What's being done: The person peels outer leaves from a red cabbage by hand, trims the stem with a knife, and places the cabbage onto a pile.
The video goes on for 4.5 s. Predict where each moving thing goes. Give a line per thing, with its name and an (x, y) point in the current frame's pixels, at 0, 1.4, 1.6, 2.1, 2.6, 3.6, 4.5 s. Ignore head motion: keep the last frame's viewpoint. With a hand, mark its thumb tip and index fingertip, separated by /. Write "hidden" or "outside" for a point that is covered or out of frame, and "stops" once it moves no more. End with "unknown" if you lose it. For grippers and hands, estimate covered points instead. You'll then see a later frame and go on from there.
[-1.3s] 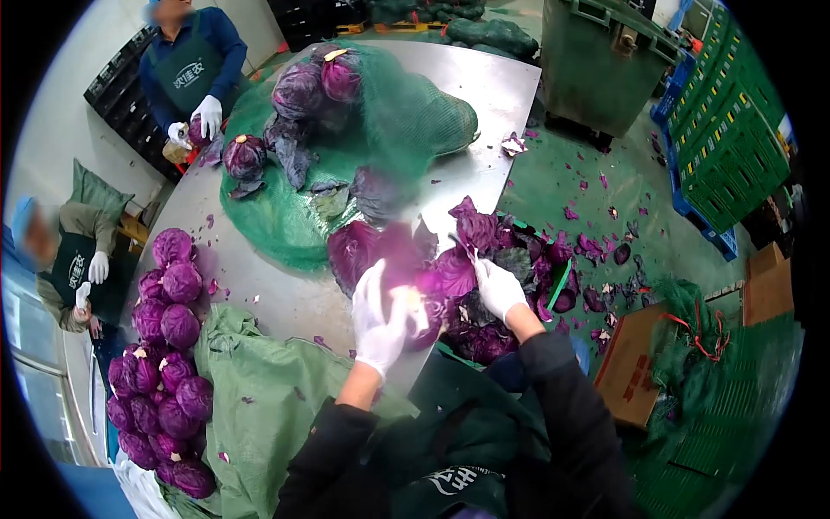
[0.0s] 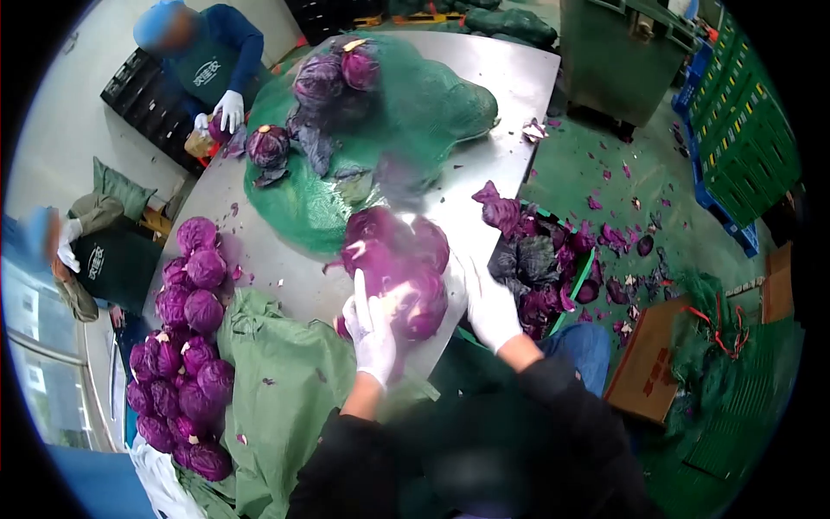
red cabbage: (407, 298) (424, 271) (429, 263) (422, 267) (425, 283) (432, 285) (437, 293)
knife with wooden handle: (462, 275) hidden (452, 260) (429, 250) (463, 208) hidden (443, 222)
left hand: (381, 303)/(360, 277) (437, 295)/(385, 248) (443, 295)/(395, 240) (444, 294)/(400, 240) (436, 317)/(391, 255) (448, 316)/(404, 260) (433, 322)/(417, 269)
right hand: (462, 286)/(463, 266) (485, 252)/(499, 241) (466, 273)/(467, 238) (447, 263)/(446, 228) (471, 214)/(469, 209) (461, 287)/(472, 248) (431, 249)/(441, 216)

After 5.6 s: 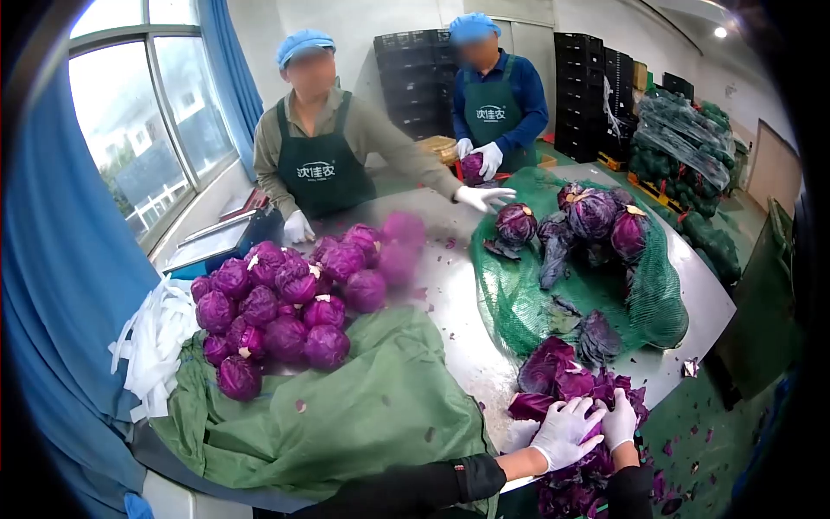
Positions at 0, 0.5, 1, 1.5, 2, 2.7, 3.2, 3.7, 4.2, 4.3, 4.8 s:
red cabbage: (586, 426) (584, 432) (565, 442) (568, 449) (563, 453) (560, 434) (547, 420) (575, 413) (605, 422) (609, 424) (585, 423)
knife with wooden handle: hidden hidden (630, 379) (587, 450) (602, 440) (595, 446) (600, 448) (625, 423) (634, 428) (635, 429) (642, 432)
left hand: (597, 436)/(600, 408) (594, 441)/(600, 419) (561, 456)/(574, 410) (561, 465)/(585, 424) (550, 464)/(575, 428) (553, 440)/(563, 404) (541, 405)/(542, 383) (569, 434)/(578, 385) (597, 448)/(622, 396) (595, 449)/(625, 399) (569, 459)/(584, 402)
right hand: (597, 403)/(612, 398) (596, 412)/(610, 400) (615, 399)/(630, 389) (582, 459)/(582, 451) (590, 454)/(588, 448) (574, 464)/(585, 446) (578, 460)/(586, 449) (596, 441)/(617, 412) (623, 436)/(643, 419) (618, 432)/(642, 414) (633, 433)/(632, 441)

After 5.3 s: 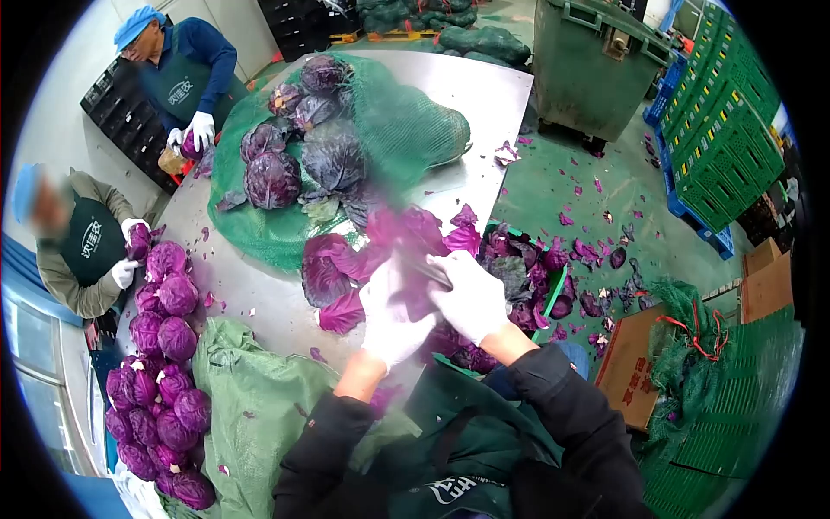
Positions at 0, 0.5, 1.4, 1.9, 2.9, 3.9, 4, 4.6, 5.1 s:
red cabbage: (412, 291) (417, 298) (431, 308) (430, 306) (394, 327) (408, 310) (413, 300) (411, 320) (413, 330)
knife with wooden handle: (432, 272) (485, 245) (461, 289) (456, 286) (452, 261) (450, 343) (455, 339) (452, 353) (449, 324)
left hand: (436, 311)/(396, 248) (432, 327)/(395, 259) (443, 335)/(422, 273) (438, 333)/(412, 276) (403, 321)/(404, 291) (397, 350)/(331, 262) (364, 339)/(332, 287) (403, 343)/(366, 302) (425, 355)/(390, 306)
right hand: (431, 291)/(435, 257) (468, 265)/(491, 224) (453, 305)/(455, 277) (454, 296)/(453, 281) (431, 288)/(420, 280) (450, 284)/(423, 306) (457, 298)/(437, 306) (452, 314)/(443, 330) (419, 342)/(444, 287)

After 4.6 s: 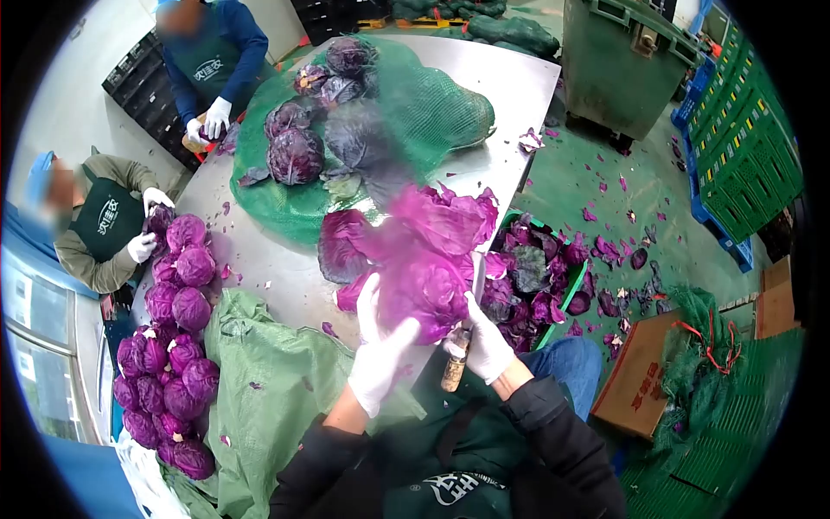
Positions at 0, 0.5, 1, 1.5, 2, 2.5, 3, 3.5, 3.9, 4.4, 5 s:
knife with wooden handle: (463, 335) (462, 305) (460, 275) (458, 248) (474, 245) (483, 244) (448, 294) (449, 280) (486, 242) (458, 291) (449, 273)
left hand: (413, 318)/(379, 276) (436, 334)/(404, 282) unknown
right hand: (466, 294)/(456, 310) (429, 320)/(459, 265) (441, 296)/(449, 266) (445, 262)/(450, 261) (456, 261)/(454, 260) (465, 265)/(468, 252) (458, 313)/(474, 273) (460, 300)/(448, 269) (489, 251)/(485, 234) (461, 302)/(478, 262) (448, 287)/(462, 262)

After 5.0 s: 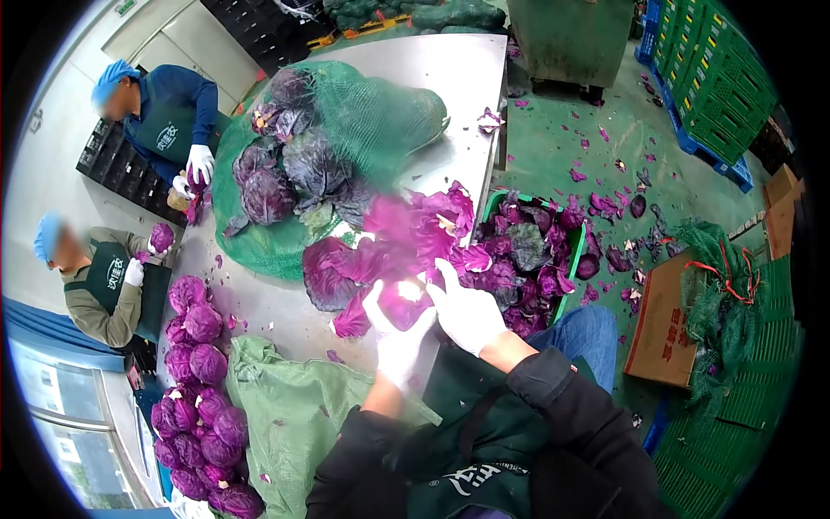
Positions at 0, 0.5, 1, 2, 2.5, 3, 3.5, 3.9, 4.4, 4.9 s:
red cabbage: (403, 302) (393, 302) (405, 288) (397, 309) (377, 315) (399, 300) (337, 321) (220, 417) outside (210, 511)
knife with wooden handle: (428, 280) (442, 260) (459, 236) (432, 275) (531, 265) (460, 303) (431, 314) (427, 339) (406, 371) (481, 336)
left hand: (434, 311)/(382, 282) (376, 322)/(360, 289) (353, 287)/(367, 264) (413, 345)/(367, 272) (334, 338)/(364, 292) (345, 302)/(357, 276) (367, 346)/(318, 318) (198, 443)/(206, 413) outside (191, 506)/(194, 512)
right hand: (430, 295)/(440, 265) (451, 258)/(457, 244) (432, 268)/(438, 245) (426, 290)/(425, 266) (508, 212)/(515, 203) (436, 269)/(447, 302) (405, 300)/(396, 311) (396, 319)/(395, 329) (378, 347)/(383, 351) (362, 380)/(359, 348)

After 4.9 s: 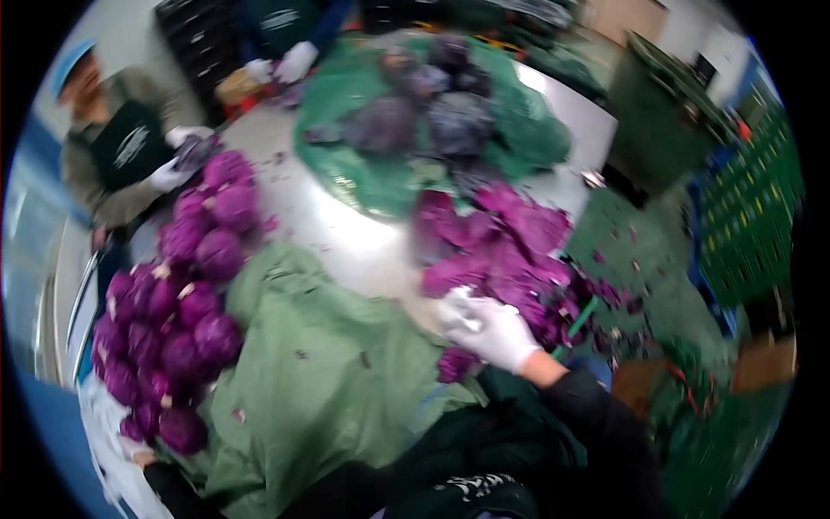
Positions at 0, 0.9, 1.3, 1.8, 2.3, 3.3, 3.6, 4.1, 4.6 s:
knife with wooden handle: (562, 333) (622, 322) (619, 346) (592, 330) (545, 180) (539, 318) (588, 295) (539, 311) (530, 310)
red cabbage with dark outer leaves: (459, 125) (459, 125) (459, 125) (464, 117) (457, 161) (485, 292) (477, 302) stops
heap of loose purple cabbage leaves: (495, 249) (491, 250) (583, 276) (563, 297) stops
left hand: (111, 410)/(111, 418) (527, 251)/(501, 215) (619, 278)/(615, 249) (483, 96)/(474, 91) (470, 179)/(463, 167) (506, 284)/(489, 243) (506, 310)/(495, 247) (519, 309)/(500, 251) (507, 303)/(497, 247)
right hand: (453, 336)/(458, 305) (625, 305)/(619, 302) (626, 316)/(621, 315) (589, 309)/(587, 304) (533, 178)/(529, 168) (528, 325)/(538, 306) (581, 321)/(586, 295) (548, 330)/(547, 311) (536, 321)/(534, 316)

